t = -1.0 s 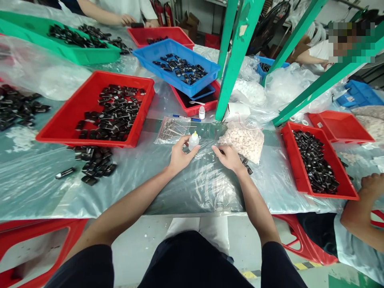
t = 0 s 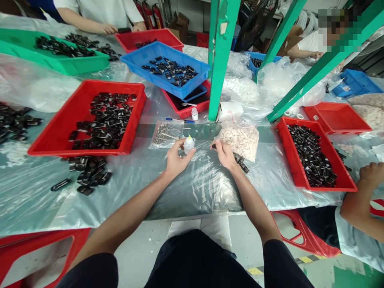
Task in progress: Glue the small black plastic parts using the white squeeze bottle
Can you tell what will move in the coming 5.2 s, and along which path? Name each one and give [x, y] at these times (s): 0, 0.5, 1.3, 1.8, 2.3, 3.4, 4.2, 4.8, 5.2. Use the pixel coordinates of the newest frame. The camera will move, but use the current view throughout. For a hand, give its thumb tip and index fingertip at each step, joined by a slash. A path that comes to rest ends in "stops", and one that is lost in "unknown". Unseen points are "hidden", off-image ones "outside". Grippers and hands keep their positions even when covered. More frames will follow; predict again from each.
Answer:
white squeeze bottle with yellow nozzle: [189, 145] [189, 144] [188, 144] [189, 147] [191, 145] [181, 147] stops
small black plastic part: [214, 146] [213, 146] [222, 144] [217, 146] [213, 145] [208, 146] stops
left hand: [193, 149]/[188, 141] [193, 148]/[188, 141] [192, 149]/[187, 141] [194, 151]/[189, 143] [193, 150]/[193, 140] [185, 145]/[185, 145] stops
right hand: [216, 139]/[208, 150] [216, 141]/[207, 148] [226, 141]/[217, 143] [221, 141]/[212, 147] [208, 146]/[209, 144] [210, 143]/[205, 145] [210, 143]/[205, 145] [209, 144]/[204, 146] [211, 144]/[203, 148]

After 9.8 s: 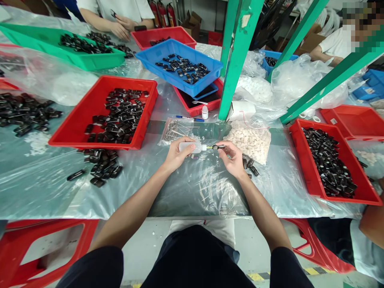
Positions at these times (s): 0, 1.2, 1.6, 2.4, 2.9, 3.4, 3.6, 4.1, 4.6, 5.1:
white squeeze bottle with yellow nozzle: [191, 147] [212, 172] stops
small black plastic part: [218, 146] [226, 140] [226, 140] [217, 146] [212, 150] [212, 151] [212, 151] [211, 151] [204, 145] [93, 168]
left hand: [196, 145]/[195, 146] [214, 179]/[217, 168] [206, 169]/[211, 160] [209, 153]/[207, 155] [207, 150]/[204, 153] [207, 151]/[204, 152] [207, 151]/[205, 152] [208, 151]/[204, 154] [199, 144]/[197, 145] [100, 159]/[103, 164]
right hand: [218, 148]/[215, 145] [225, 143]/[224, 139] [224, 143]/[224, 138] [216, 149]/[214, 144] [211, 153]/[211, 148] [211, 153]/[210, 149] [211, 154]/[210, 150] [210, 154]/[209, 150] [212, 152]/[211, 146] [221, 144]/[218, 142]

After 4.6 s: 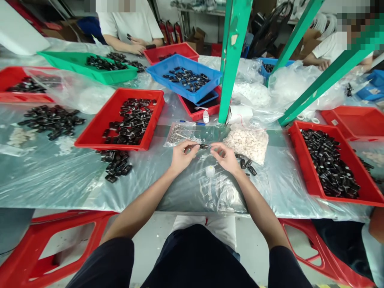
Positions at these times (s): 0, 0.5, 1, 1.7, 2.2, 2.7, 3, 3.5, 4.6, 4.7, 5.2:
white squeeze bottle with yellow nozzle: [210, 171] [210, 171] [210, 171] [210, 171] [210, 171] [205, 154] [200, 142] [196, 141] [190, 141] stops
small black plastic part: [203, 146] [107, 165] [117, 166] hidden hidden hidden hidden hidden hidden hidden hidden
small black plastic part: hidden hidden hidden hidden hidden [238, 156] [225, 145] [224, 145] [219, 156] stops
left hand: [198, 145]/[197, 146] [113, 158]/[115, 162] [118, 162]/[122, 161] [119, 162]/[122, 156] [204, 179]/[209, 166] [210, 158]/[209, 152] [204, 144]/[205, 139] [198, 142]/[197, 136] [193, 141]/[193, 137] stops
right hand: [211, 152]/[209, 146] [219, 145]/[216, 143] [222, 142]/[219, 140] [229, 149]/[227, 147] [244, 162]/[241, 156] [237, 160]/[237, 158] [223, 147]/[223, 146] [223, 146]/[223, 147] [213, 156]/[220, 160] [213, 156]/[220, 160] [209, 153]/[221, 160]

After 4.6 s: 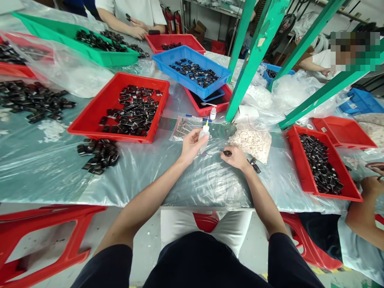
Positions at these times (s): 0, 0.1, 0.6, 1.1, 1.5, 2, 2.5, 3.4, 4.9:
white squeeze bottle with yellow nozzle: [204, 136] [204, 136] [204, 137] [208, 141] [207, 143] [210, 141] [209, 139] [203, 137] [204, 139]
small black plastic part: [227, 153] [227, 153] [229, 152] [233, 143] [231, 140] [233, 137] [233, 137] [228, 139] [226, 143]
right hand: [221, 153]/[229, 157] [222, 153]/[229, 157] [219, 149]/[230, 156] [233, 139]/[231, 146] [232, 140]/[228, 142] [234, 139]/[229, 139] [235, 138]/[227, 137] [231, 141]/[228, 139] [230, 143]/[223, 141]

